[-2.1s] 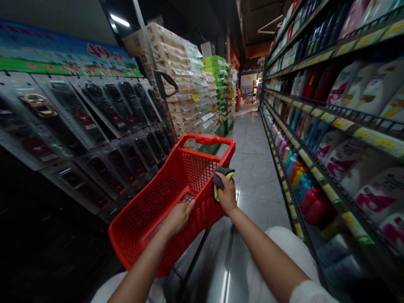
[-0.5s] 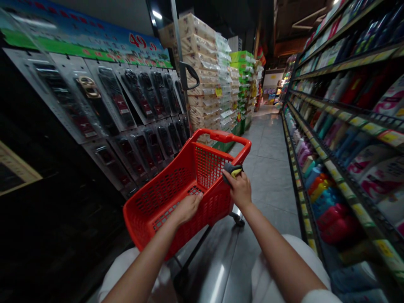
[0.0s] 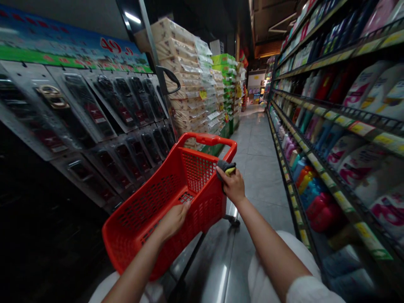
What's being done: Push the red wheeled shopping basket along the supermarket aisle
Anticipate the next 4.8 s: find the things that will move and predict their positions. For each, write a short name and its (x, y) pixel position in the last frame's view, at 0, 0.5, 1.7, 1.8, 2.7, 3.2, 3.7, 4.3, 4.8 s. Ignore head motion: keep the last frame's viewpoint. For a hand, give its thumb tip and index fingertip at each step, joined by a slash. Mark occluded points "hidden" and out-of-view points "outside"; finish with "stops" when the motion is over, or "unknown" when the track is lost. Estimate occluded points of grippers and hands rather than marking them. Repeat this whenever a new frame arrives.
red wheeled shopping basket: (174, 200) (174, 200) (176, 196) (176, 195) (179, 195) (180, 193) (178, 195) (179, 194) (181, 193)
gray and yellow cleaning cloth: (225, 169) (228, 177) (225, 194) (224, 184) (215, 187) (191, 223) (220, 187) (225, 189) (221, 183)
left hand: (192, 203)/(191, 217) (192, 201)/(192, 216) (194, 199)/(193, 212) (194, 199)/(194, 212) (193, 195)/(200, 204) (183, 191)/(196, 210) (189, 192)/(202, 199) (197, 195)/(203, 198) (197, 195)/(203, 198)
right hand: (226, 181)/(217, 168) (222, 181)/(231, 170) (222, 192)/(229, 182) (219, 187)/(229, 175) (212, 194)/(214, 177) (193, 236)/(188, 213) (221, 194)/(216, 179) (228, 197)/(221, 185) (220, 184)/(221, 171)

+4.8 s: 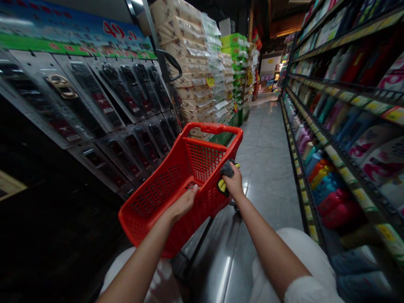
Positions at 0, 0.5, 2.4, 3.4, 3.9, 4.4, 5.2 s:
gray and yellow cleaning cloth: (226, 175) (214, 200) (232, 181) hidden hidden (225, 181) (220, 187)
right hand: (225, 176)/(226, 162) (212, 203)/(206, 190) (228, 186)/(234, 171) unknown

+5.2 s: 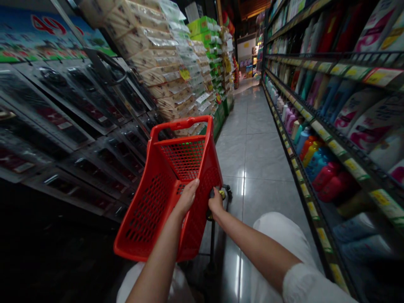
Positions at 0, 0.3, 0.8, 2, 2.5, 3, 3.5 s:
gray and yellow cleaning cloth: (213, 186) (211, 189) (209, 194) hidden (203, 193) (207, 183) (206, 198)
left hand: (201, 180)/(205, 183) (200, 178)/(204, 179) (199, 174)/(202, 176) (197, 172)/(201, 173) (196, 174)/(201, 178) stops

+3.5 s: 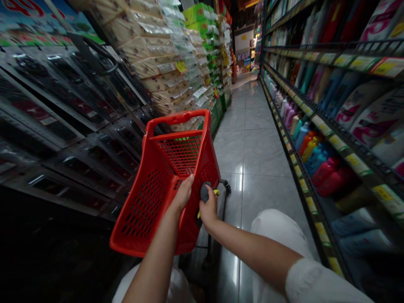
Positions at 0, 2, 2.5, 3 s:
gray and yellow cleaning cloth: (206, 195) (208, 203) (205, 209) (209, 194)
left hand: (195, 174)/(200, 175) (188, 187)/(196, 182) (187, 181)/(199, 181) (194, 179)/(203, 176)
right hand: (203, 200)/(206, 184) (205, 205)/(206, 190) (202, 211)/(201, 194) (206, 196)/(209, 180)

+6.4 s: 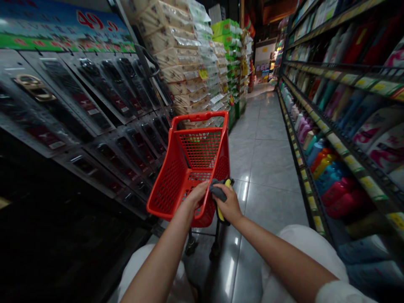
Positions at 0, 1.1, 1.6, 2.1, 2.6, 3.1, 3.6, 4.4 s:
red wheeled shopping basket: (193, 167) (197, 165) (203, 160) (204, 161) (206, 160) (206, 159) (206, 159) (203, 161)
gray and yellow cleaning cloth: (220, 195) (219, 203) (226, 181) (227, 195) (225, 213) (224, 216) (229, 182) (222, 212)
left hand: (214, 183)/(217, 184) (213, 185)/(215, 193) (218, 181)/(222, 189) (220, 178)/(222, 191) (220, 177)/(218, 190) (220, 176)/(221, 188) (222, 175)/(224, 188) (205, 188)/(201, 199)
right hand: (216, 197)/(213, 188) (213, 200)/(212, 192) (224, 187)/(228, 171) (223, 197)/(224, 182) (222, 219)/(220, 205) (221, 218)/(224, 202) (226, 186)/(228, 173) (220, 214)/(219, 199)

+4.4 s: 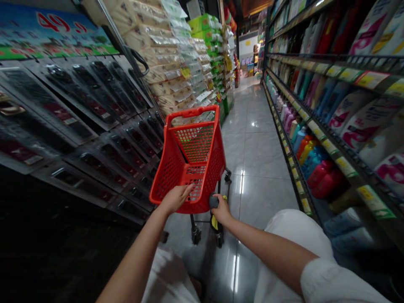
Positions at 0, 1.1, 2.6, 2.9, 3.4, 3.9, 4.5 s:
red wheeled shopping basket: (191, 160) (191, 161) (186, 162) (183, 162) (180, 162) stops
gray and yellow cleaning cloth: (215, 207) (234, 177) (231, 181) (229, 182) (227, 181) (228, 184) (228, 191)
left hand: (194, 187)/(193, 197) (217, 190)/(211, 195) (217, 185)/(210, 198) (216, 183)/(210, 196) stops
right hand: (213, 209)/(211, 195) (232, 178)/(228, 167) (233, 187)/(232, 169) (228, 185)/(225, 171) (226, 183)/(224, 168) (227, 186)/(224, 173) (227, 192)/(224, 178)

